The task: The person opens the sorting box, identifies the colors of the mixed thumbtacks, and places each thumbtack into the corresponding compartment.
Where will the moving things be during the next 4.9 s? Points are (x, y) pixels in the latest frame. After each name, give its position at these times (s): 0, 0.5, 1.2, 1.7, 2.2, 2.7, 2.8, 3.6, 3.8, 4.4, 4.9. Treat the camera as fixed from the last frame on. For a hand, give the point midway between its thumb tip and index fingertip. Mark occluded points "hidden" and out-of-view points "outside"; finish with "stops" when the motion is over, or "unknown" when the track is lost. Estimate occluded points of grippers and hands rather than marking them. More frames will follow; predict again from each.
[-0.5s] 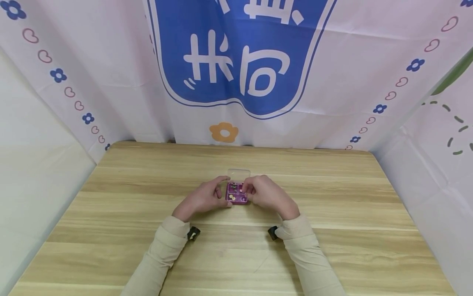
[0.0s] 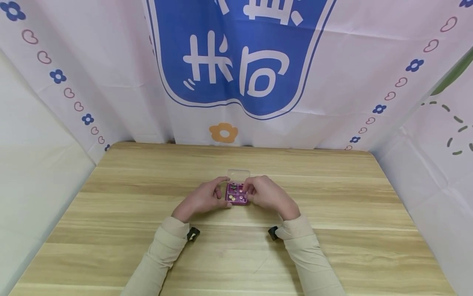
small pale thumbtack: (279, 211) (279, 211) (279, 211) (277, 210) (276, 202) (272, 199) (271, 199) (244, 191) stops
right hand: (239, 195) (246, 191) (274, 210) (272, 209) (271, 203) (267, 201) (265, 200) (240, 194) stops

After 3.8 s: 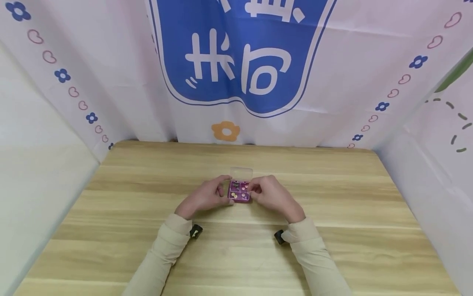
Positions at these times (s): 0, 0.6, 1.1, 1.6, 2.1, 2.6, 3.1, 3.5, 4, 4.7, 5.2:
purple sorting box with clear lid: (239, 192) (239, 192) (239, 192) (239, 192) (239, 192) (241, 191) (242, 190) (244, 185) (245, 184) (246, 186) (248, 181)
left hand: (226, 189) (226, 189) (226, 189) (226, 189) (226, 190) (226, 190) (228, 190) (233, 181) stops
right hand: (242, 194) (242, 194) (242, 193) (242, 194) (245, 192) (241, 186) (243, 183) (245, 180) (244, 181) (246, 178) (246, 183)

